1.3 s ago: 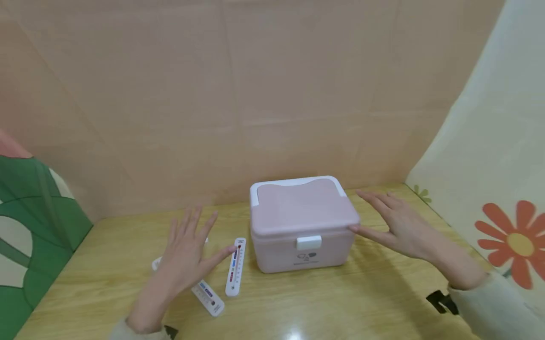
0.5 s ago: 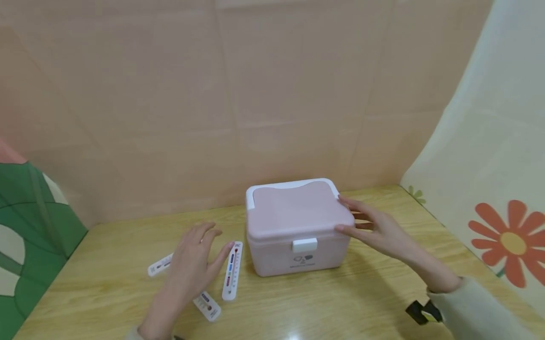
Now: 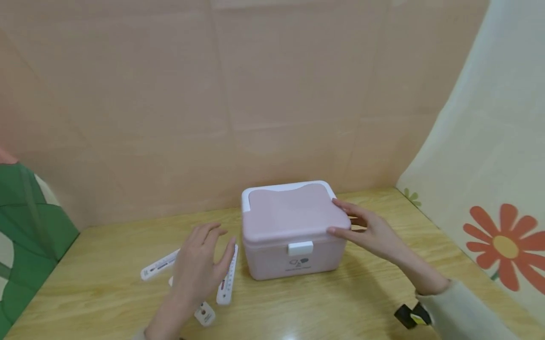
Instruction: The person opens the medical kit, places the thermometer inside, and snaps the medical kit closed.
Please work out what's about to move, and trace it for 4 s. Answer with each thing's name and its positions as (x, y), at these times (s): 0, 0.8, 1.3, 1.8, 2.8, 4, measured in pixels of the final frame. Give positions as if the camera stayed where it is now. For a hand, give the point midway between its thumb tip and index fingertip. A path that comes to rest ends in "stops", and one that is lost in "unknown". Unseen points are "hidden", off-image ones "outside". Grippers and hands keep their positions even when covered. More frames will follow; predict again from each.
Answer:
left hand: (241, 236) (295, 245) (311, 253) (305, 245) (309, 248) (308, 269)

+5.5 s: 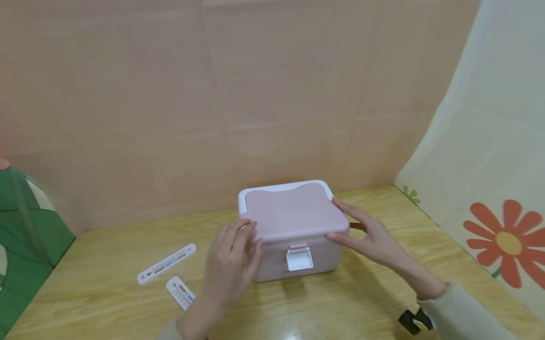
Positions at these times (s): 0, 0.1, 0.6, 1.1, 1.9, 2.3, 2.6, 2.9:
left hand: (269, 232) (267, 231) (261, 233) (260, 236) (259, 232) (257, 223) (255, 211) (251, 198)
right hand: (343, 217) (344, 217) (349, 219) (351, 222) (353, 219) (354, 210) (355, 198) (354, 188)

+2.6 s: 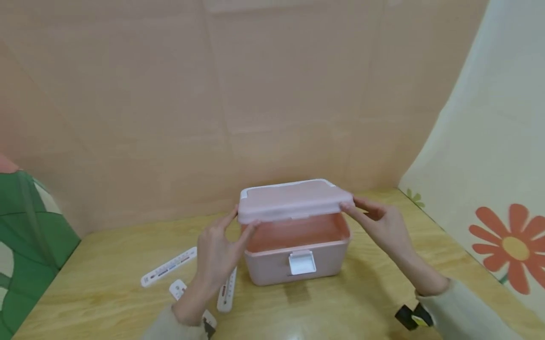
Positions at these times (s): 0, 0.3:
left hand: (258, 214) (254, 201)

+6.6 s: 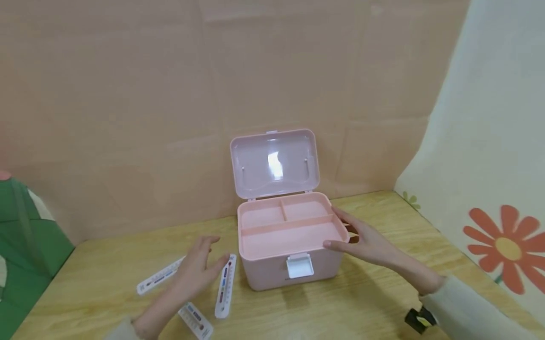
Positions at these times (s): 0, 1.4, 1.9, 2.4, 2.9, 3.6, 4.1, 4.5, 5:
white thermometer: (226, 285) (227, 280) (227, 277) (219, 274) (216, 270) (211, 259) (199, 243) (199, 231) (207, 225)
left hand: (234, 245) (239, 298) (233, 299) (227, 288) (224, 278) (217, 265) (203, 249) (201, 239) (209, 233)

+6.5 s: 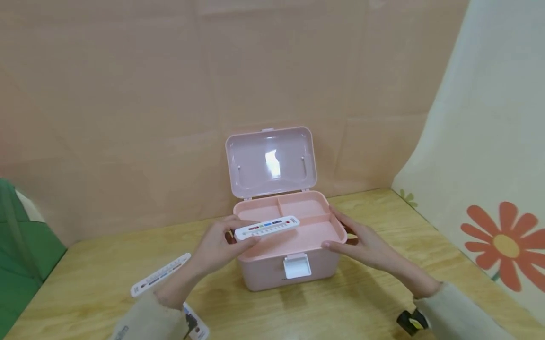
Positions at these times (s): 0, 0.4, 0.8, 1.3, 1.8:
white thermometer: (267, 229) (272, 230) stops
left hand: (269, 235) (276, 236) (280, 235) (275, 231) (265, 232)

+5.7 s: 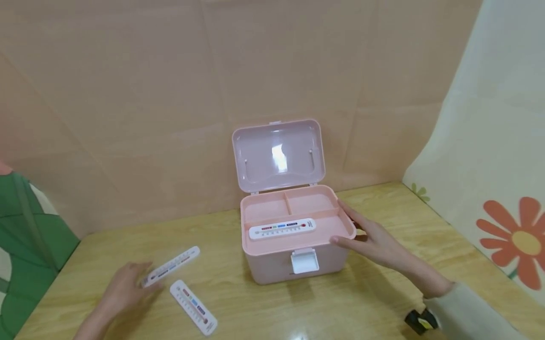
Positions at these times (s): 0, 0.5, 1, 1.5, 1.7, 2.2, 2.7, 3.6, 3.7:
white thermometer: (171, 266) (170, 267) (169, 266) (173, 258) (173, 256) (170, 255) (181, 242) (188, 241) (188, 241)
left hand: (167, 273) (165, 279) (165, 278) (168, 273) (168, 269) (169, 259) (177, 250) (185, 248) (185, 249)

